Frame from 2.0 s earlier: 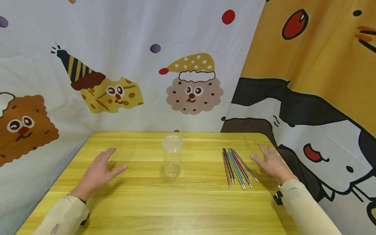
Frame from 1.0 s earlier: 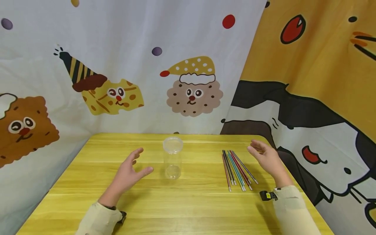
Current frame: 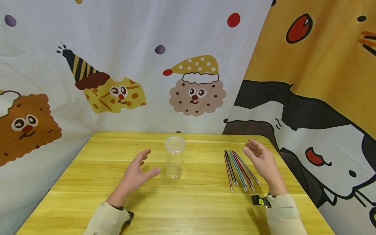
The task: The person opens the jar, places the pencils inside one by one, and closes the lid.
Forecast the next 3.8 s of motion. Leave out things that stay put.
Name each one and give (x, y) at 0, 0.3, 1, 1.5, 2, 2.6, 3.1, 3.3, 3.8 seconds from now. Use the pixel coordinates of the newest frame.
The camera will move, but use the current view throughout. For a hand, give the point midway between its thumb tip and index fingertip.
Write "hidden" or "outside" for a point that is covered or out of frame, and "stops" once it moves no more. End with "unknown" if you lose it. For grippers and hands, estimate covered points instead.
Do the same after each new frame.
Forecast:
translucent round jar lid: (175, 143) (175, 143) (175, 143) (175, 144) (176, 144) (176, 144) (188, 149) stops
left hand: (156, 160) (160, 160) (171, 159) (176, 158) (177, 156) (179, 156) (182, 160) stops
right hand: (248, 144) (241, 145) (228, 146) (218, 148) (207, 149) (195, 143) (193, 149) (191, 152) (187, 150)

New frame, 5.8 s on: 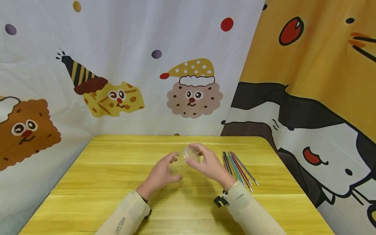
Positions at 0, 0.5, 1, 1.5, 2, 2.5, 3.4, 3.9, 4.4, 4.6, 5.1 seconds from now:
translucent round jar lid: (192, 155) (191, 154) (191, 153) (191, 152) (189, 152) (189, 151) (195, 146) (198, 145) (202, 143) (206, 142) (216, 138)
right hand: (188, 153) (187, 153) (188, 153) (189, 152) (187, 152) (187, 152) (194, 144) (197, 143) (201, 142) (204, 141) (215, 137)

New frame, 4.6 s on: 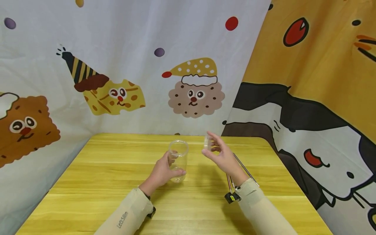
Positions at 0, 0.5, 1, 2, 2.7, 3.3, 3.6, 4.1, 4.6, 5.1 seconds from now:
translucent round jar lid: (208, 142) (218, 138) (229, 133) (234, 142) (232, 144) (226, 143) (215, 144) (211, 149) stops
right hand: (206, 142) (217, 137) (226, 131) (233, 139) (231, 142) (225, 142) (214, 142) (210, 147) (212, 146) (217, 159)

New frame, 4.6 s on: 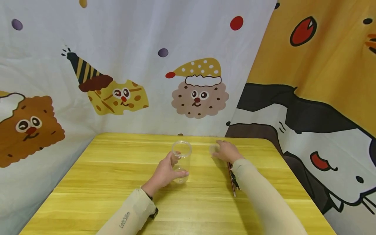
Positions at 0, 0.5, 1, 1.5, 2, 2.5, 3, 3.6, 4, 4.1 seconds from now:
red striped pencil: (231, 177) (231, 177) (231, 177) (231, 177) (231, 177) (231, 177) (231, 177) (226, 181) (222, 176) (220, 176)
right hand: (215, 148) (221, 160) (220, 168) (218, 169) (215, 170) (216, 170) (217, 171) (218, 169) stops

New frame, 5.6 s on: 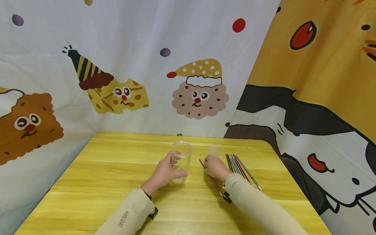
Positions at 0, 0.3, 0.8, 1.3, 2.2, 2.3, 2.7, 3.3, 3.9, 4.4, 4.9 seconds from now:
red striped pencil: (211, 178) (205, 173) (206, 134) (200, 132) (190, 148) (190, 148) (189, 150) (188, 153) (187, 157) (184, 159) (182, 158)
right hand: (206, 167) (199, 162) (208, 121) (207, 116) (192, 133) (192, 133) (191, 135) (191, 137) (189, 141) stops

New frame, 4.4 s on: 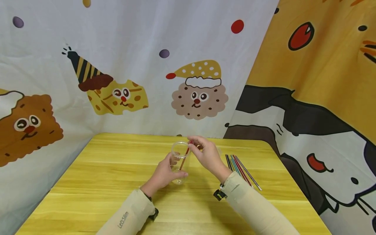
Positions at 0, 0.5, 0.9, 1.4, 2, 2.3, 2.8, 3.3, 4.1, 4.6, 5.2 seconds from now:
black pencil: (229, 164) (229, 164) (229, 164) (229, 164) (229, 164) (229, 164) (229, 164) (229, 164) (230, 169) (231, 172) (219, 178)
right hand: (188, 142) (188, 144) (187, 145) (184, 147) (184, 147) (190, 143) (206, 168) (209, 171) (217, 166) (226, 165) (218, 174)

